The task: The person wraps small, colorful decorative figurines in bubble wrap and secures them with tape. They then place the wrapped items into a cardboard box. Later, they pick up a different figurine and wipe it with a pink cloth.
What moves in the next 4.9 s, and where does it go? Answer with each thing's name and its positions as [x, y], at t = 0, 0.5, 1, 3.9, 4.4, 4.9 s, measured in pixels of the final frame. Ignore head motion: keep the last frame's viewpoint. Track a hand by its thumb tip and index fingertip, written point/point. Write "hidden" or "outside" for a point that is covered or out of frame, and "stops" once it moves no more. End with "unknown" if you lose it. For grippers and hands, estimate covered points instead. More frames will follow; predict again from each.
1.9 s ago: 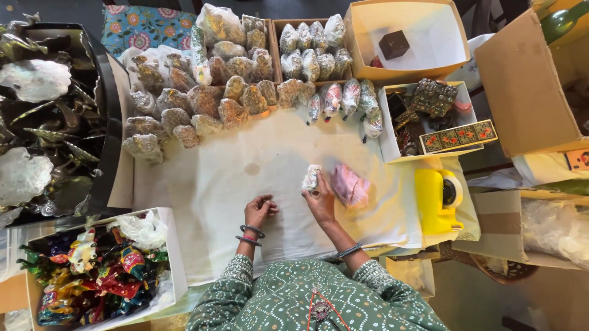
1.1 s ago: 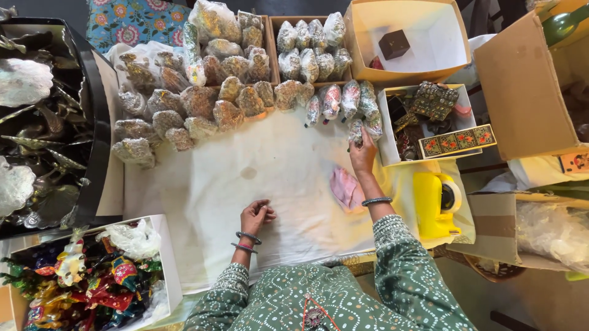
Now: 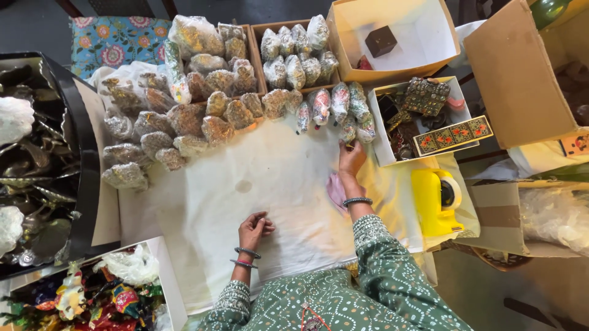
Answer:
small bubble-wrapped green figurine: [348, 131] [348, 129] [328, 123] stops
pink cloth: [336, 192] [336, 192] [344, 189] [354, 184] [352, 184] [346, 185]
right hand: [339, 140]/[349, 142] [342, 138]/[351, 136] [339, 188]/[344, 176] [343, 191]/[345, 175] [342, 192]/[344, 174] [338, 192]/[338, 175]

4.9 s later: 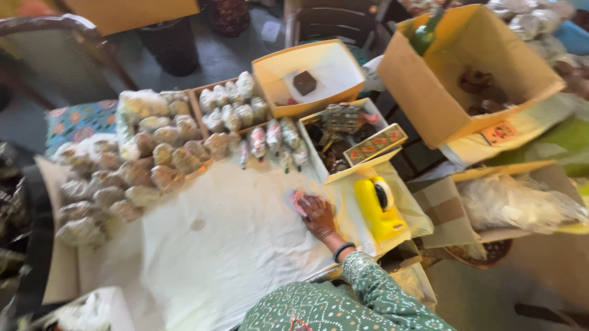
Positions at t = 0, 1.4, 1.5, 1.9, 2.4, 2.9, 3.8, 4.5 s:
pink cloth: [299, 201] [289, 204] [289, 206] [290, 203] [222, 229] [230, 231] [251, 217] [238, 229]
painted teal elephant figurine: hidden [239, 213] [242, 215] [239, 224] hidden hidden [252, 240] hidden
left hand: outside/[97, 319] [232, 220]/[232, 211] [235, 222]/[234, 215] [231, 233]/[230, 225] [233, 236]/[233, 232] [234, 239]/[234, 230] [238, 220]/[253, 217] [225, 219]/[247, 212]
right hand: [302, 215]/[299, 198] [291, 216]/[289, 201] [290, 216]/[289, 201] [291, 213]/[290, 201] [227, 239]/[219, 231] [234, 237]/[234, 225] [251, 228]/[256, 217] [248, 237]/[242, 223]

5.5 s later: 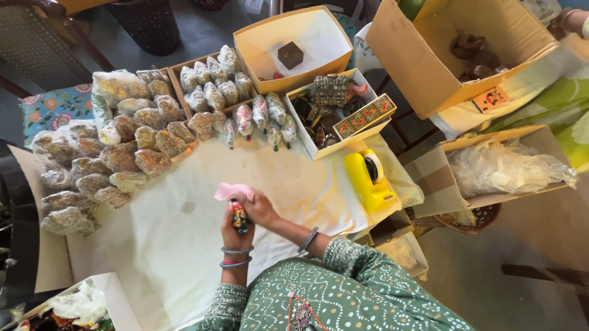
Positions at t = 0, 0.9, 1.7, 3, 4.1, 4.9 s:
pink cloth: [234, 192] [244, 203] [262, 186] [255, 187] [244, 195] [251, 200]
painted teal elephant figurine: [239, 217] [240, 213] [241, 205] [242, 207] [248, 215] [254, 216]
left hand: [231, 205]/[237, 199] [224, 206]/[239, 198] [250, 209]/[236, 200] [251, 211]/[242, 194] [255, 218]/[247, 198] [270, 223]/[255, 201]
right hand: [237, 194]/[238, 194] [242, 222]/[245, 203] [257, 197]/[264, 190] [254, 190]/[254, 186] [246, 204]/[246, 187] [252, 200]/[249, 189]

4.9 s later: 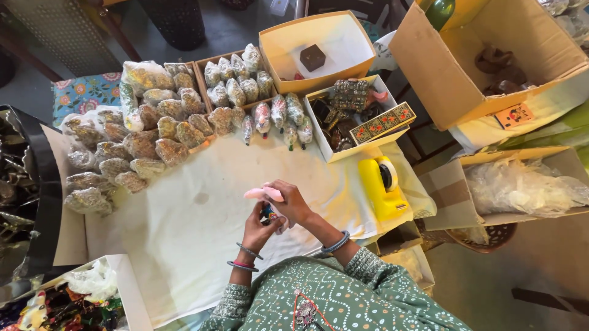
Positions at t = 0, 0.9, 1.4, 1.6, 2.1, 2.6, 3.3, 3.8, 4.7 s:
pink cloth: [266, 196] [262, 205] [270, 204] [279, 190] [271, 195] [253, 215] [276, 208] [283, 210] [243, 192]
painted teal elephant figurine: [268, 212] [256, 197] [261, 218] [267, 209] [260, 203] [244, 198] [256, 207] [245, 212] [250, 217]
left hand: [283, 219]/[269, 198] [240, 200]/[247, 187] [250, 201]/[259, 196] [262, 203]/[267, 198] [252, 200]/[256, 189] [231, 202]/[235, 192] [244, 201]/[243, 193] [228, 202]/[244, 189] [238, 202]/[253, 192]
right hand: [266, 196]/[264, 184] [257, 208]/[258, 191] [262, 200]/[262, 193] [275, 186]/[279, 185] [269, 188]/[265, 183] [260, 222]/[255, 203] [273, 205]/[271, 196] [294, 182]/[293, 190] [241, 181]/[242, 181]

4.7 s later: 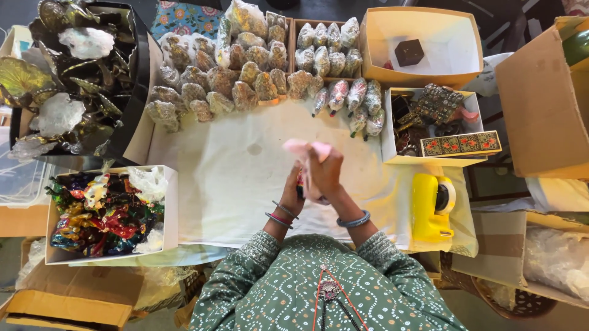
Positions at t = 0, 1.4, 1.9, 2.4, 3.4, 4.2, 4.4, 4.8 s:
pink cloth: [307, 157] [322, 165] [322, 168] [321, 170] [332, 176] [322, 191] [326, 177] [314, 182]
painted teal elephant figurine: [300, 183] [305, 188] [303, 196] [305, 184] [313, 176] [297, 170] [302, 172] [303, 164]
left hand: [295, 165]/[310, 161] [295, 164]/[312, 169] [306, 172]/[314, 184] [296, 163]/[310, 168] [307, 167]/[314, 165] [287, 163]/[296, 157] [292, 164]/[302, 159] [304, 168]/[294, 152]
right hand: [309, 146]/[309, 147] [310, 172]/[312, 163] [316, 174]/[317, 169] [317, 179]/[318, 164] [319, 183]/[324, 175] [326, 199]/[321, 183] [323, 179]/[328, 168] [312, 192]/[311, 174]

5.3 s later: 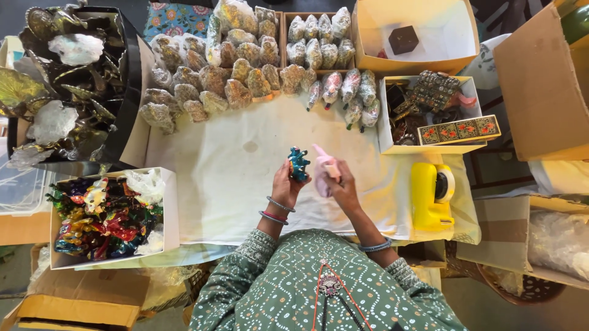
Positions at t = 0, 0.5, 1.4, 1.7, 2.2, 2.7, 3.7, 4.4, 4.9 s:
pink cloth: [325, 169] [316, 184] [323, 168] [312, 158] [324, 159] [302, 186] [337, 171] [329, 157] [320, 173]
painted teal elephant figurine: [297, 165] [294, 164] [293, 163] [300, 175] [302, 173] [290, 163] [298, 167] [312, 169] [302, 167]
left hand: [286, 159]/[298, 157] [284, 159]/[291, 151] [280, 159]/[295, 158] [291, 161]/[303, 168] [289, 162]/[307, 167] [280, 159]/[291, 158] [308, 174]/[300, 154] [322, 177]/[312, 151] [309, 167]/[294, 151]
right hand: [325, 173]/[329, 159] [312, 187]/[314, 178] [318, 170]/[322, 162] [305, 161]/[307, 149] [317, 159]/[319, 156] [307, 191]/[301, 180] [324, 174]/[330, 171] [322, 158]/[321, 158] [310, 179]/[317, 173]

